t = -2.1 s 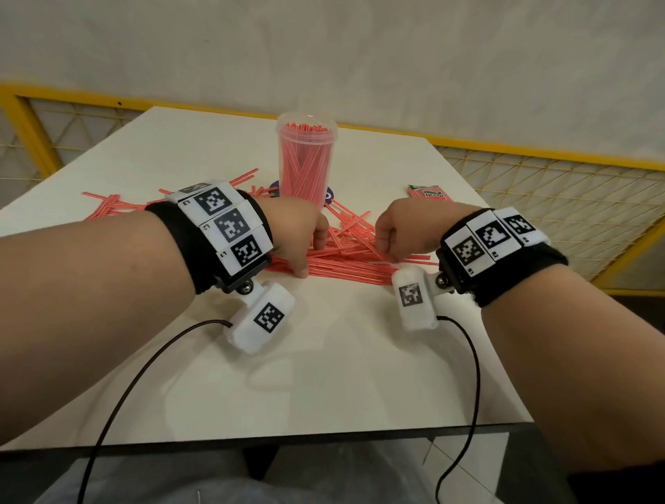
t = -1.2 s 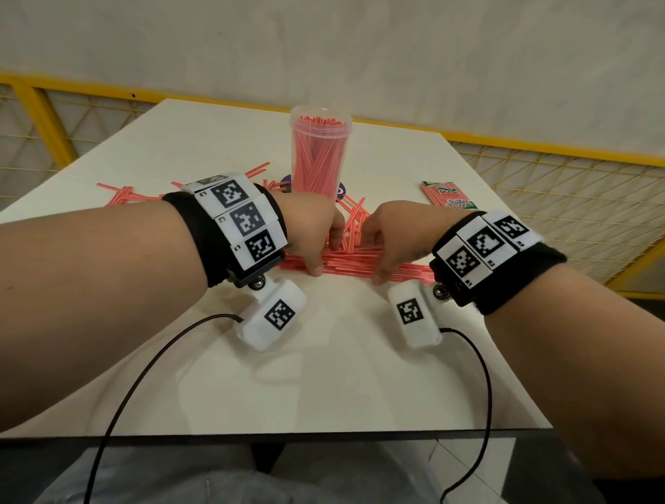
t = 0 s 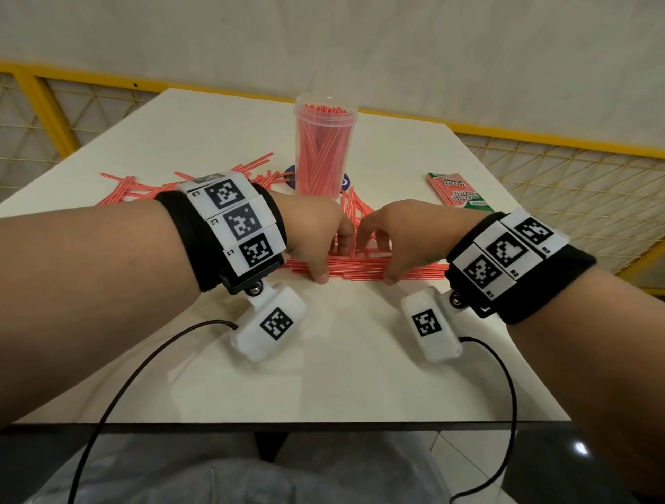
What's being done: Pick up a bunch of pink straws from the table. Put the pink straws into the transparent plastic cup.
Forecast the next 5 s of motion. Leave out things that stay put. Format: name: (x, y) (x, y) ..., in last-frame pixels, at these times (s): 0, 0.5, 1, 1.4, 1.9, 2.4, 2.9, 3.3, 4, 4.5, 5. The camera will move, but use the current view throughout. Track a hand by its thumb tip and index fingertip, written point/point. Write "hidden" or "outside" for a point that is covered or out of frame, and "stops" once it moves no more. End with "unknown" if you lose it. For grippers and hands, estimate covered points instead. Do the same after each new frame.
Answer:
bunch of pink straws: (356, 268) (358, 267) (361, 262) (361, 253) (342, 196) (324, 145) (318, 139) (345, 133) (370, 141) (366, 141) (346, 140)
left hand: (330, 278)/(346, 253) (330, 282)/(354, 248) (335, 276)/(347, 248) (338, 255)/(344, 249) (330, 200)/(323, 188) (337, 122)/(319, 50) (330, 102)/(338, 40) (324, 175)/(313, 128) (328, 221)/(324, 188) (328, 212)/(328, 189) (333, 147)/(325, 53)
right hand: (381, 281)/(356, 245) (380, 279)/(365, 255) (380, 271)/(360, 260) (374, 260)/(357, 251) (361, 221)/(344, 206) (324, 182)/(307, 167) (296, 168)/(291, 148) (322, 144)/(312, 114) (355, 132)/(362, 116) (347, 135)/(353, 119) (321, 154)/(317, 126)

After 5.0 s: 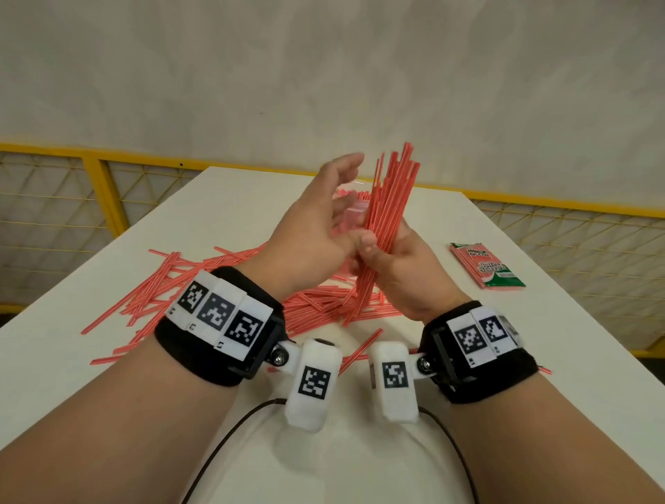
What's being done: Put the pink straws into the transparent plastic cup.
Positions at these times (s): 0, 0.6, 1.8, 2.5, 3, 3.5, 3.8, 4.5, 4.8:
bunch of pink straws: (380, 229) (362, 266) (372, 254) (354, 263) (326, 245) (319, 243) (299, 221) (310, 236) (326, 241)
left hand: (369, 237)/(363, 162) (365, 242)/(389, 187) (383, 280)/(360, 275) (367, 274)/(375, 270) (350, 238)/(347, 250) (344, 228)/(338, 249) (322, 211)/(317, 231) (332, 228)/(336, 242) (355, 239)/(349, 259)
right hand: (357, 241)/(353, 217) (338, 283)/(334, 267) (362, 236)/(338, 234) (348, 246)/(340, 244) (355, 361)/(347, 348) (343, 355)/(329, 342) (376, 304)/(372, 293) (346, 253)/(366, 246) (362, 196)/(354, 182)

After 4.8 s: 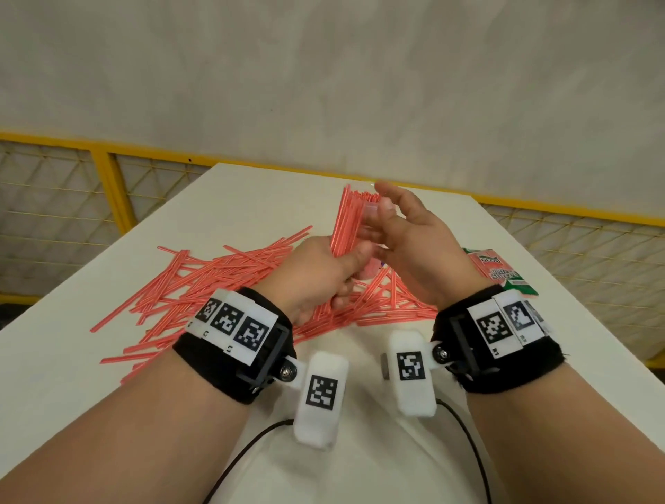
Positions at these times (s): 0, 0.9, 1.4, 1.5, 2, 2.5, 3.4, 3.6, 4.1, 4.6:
bunch of pink straws: (342, 244) (371, 287) (372, 297) (373, 297) (361, 212) (354, 162) (330, 176) (334, 178) (345, 181) (344, 177)
few pink straws: hidden hidden hidden hidden hidden (381, 145) (394, 172) hidden hidden hidden
left hand: (371, 242)/(364, 263) (391, 326)/(393, 318) (397, 322)/(393, 319) (396, 320)/(396, 322) (382, 208)/(383, 214) (381, 149)/(382, 162) (349, 163)/(348, 175) (352, 157)/(349, 173) (369, 163)/(366, 171) (370, 158)/(370, 166)
right hand: (380, 199)/(371, 185) (367, 265)/(358, 235) (364, 270)/(353, 229) (366, 267)/(354, 240) (387, 180)/(384, 167) (372, 136)/(382, 109) (407, 142)/(419, 113) (372, 177)/(362, 163) (378, 143)/(386, 125) (381, 148)/(389, 125)

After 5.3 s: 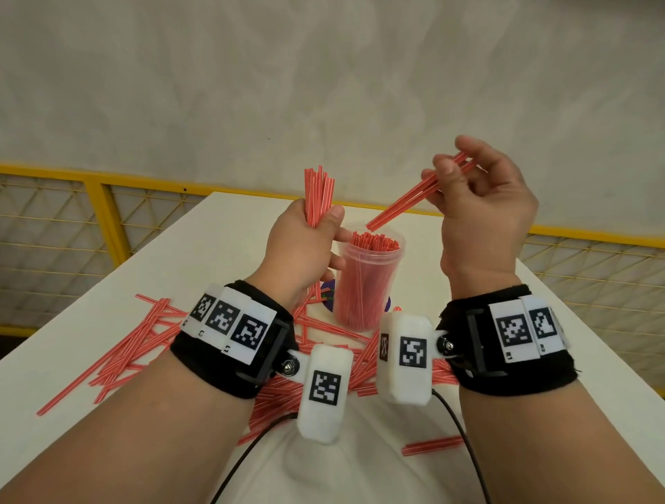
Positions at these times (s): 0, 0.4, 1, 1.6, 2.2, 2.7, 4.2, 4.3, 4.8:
bunch of pink straws: (316, 218) (322, 220) (320, 220) (333, 226) (347, 228) (345, 227) (327, 228) (331, 229) (349, 233)
few pink straws: (419, 193) (361, 242) hidden hidden hidden hidden hidden hidden hidden
left hand: (338, 200)/(337, 206) (341, 203)/(342, 212) (339, 203)/(340, 213) (359, 206)/(363, 226) (375, 217)/(379, 230) (377, 214)/(380, 231) (353, 212)/(360, 233) (360, 213)/(367, 235) (378, 224)/(387, 239)
right hand: (440, 163)/(457, 141) (373, 231)/(363, 229) (353, 277)/(355, 248) (386, 190)/(376, 191) (375, 204)/(380, 183) (382, 199)/(390, 175) (382, 210)/(369, 213) (388, 194)/(378, 190) (370, 208)/(376, 186)

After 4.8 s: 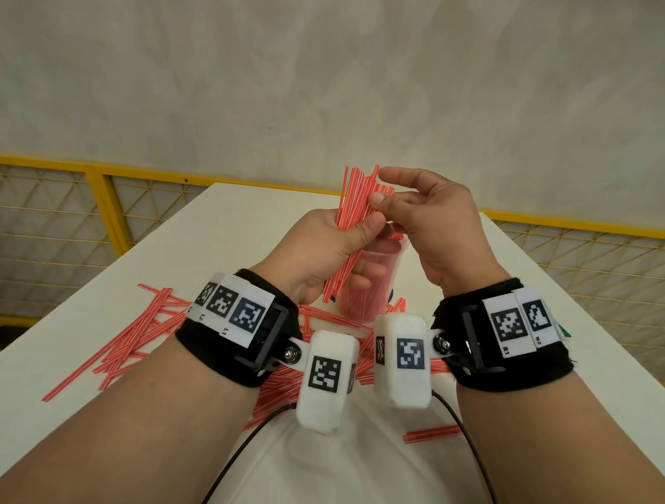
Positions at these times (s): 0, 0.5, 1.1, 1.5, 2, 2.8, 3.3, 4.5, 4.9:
bunch of pink straws: (351, 221) (330, 214) (323, 214) (337, 218) (355, 230) (338, 221) (337, 221) (326, 216) (322, 214)
few pink straws: hidden (403, 195) (364, 233) hidden hidden hidden hidden hidden hidden
few pink straws: hidden hidden hidden hidden hidden (419, 198) (401, 202) (382, 221) hidden
left hand: (381, 212)/(390, 227) (361, 199)/(364, 219) (347, 198)/(356, 221) (365, 201)/(376, 233) (389, 220)/(396, 247) (368, 210)/(374, 243) (366, 207)/(365, 232) (348, 193)/(360, 220) (343, 190)/(354, 222)
right hand: (373, 195)/(379, 174) (429, 161)/(440, 143) (372, 215)/(364, 228) (387, 181)/(375, 188) (380, 194)/(380, 170) (463, 168)/(473, 151) (432, 170)/(441, 141) (392, 207)/(382, 190) (385, 212)/(366, 201)

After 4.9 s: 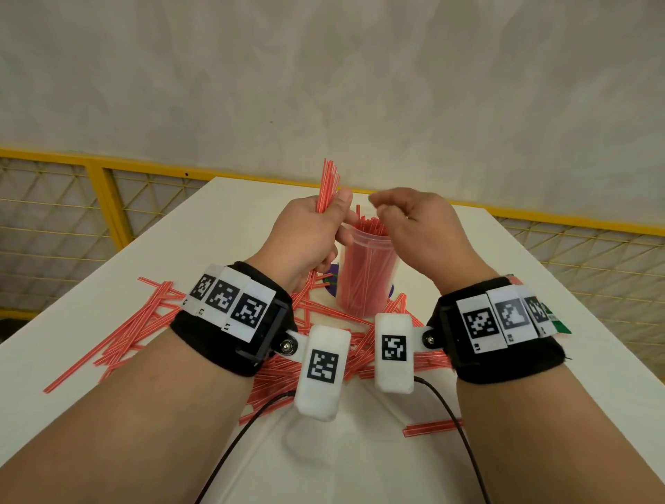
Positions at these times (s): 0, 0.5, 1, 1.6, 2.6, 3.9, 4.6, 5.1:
bunch of pink straws: (323, 208) (318, 205) (338, 213) (353, 216) (326, 206) stops
few pink straws: hidden hidden hidden hidden (415, 185) (413, 211) hidden hidden
left hand: (344, 183)/(355, 216) (338, 179)/(347, 213) (365, 190)/(377, 229) (384, 202)/(395, 240) (356, 181)/(362, 218) (352, 185)/(366, 226) (346, 181)/(363, 224) (350, 176)/(366, 227)
right hand: (386, 206)/(368, 196) (355, 222)/(339, 209) (392, 170)/(379, 171) (370, 188)/(374, 163) (451, 153)/(465, 129) (443, 174)/(434, 140) (408, 201)/(378, 211) (403, 211)/(376, 215)

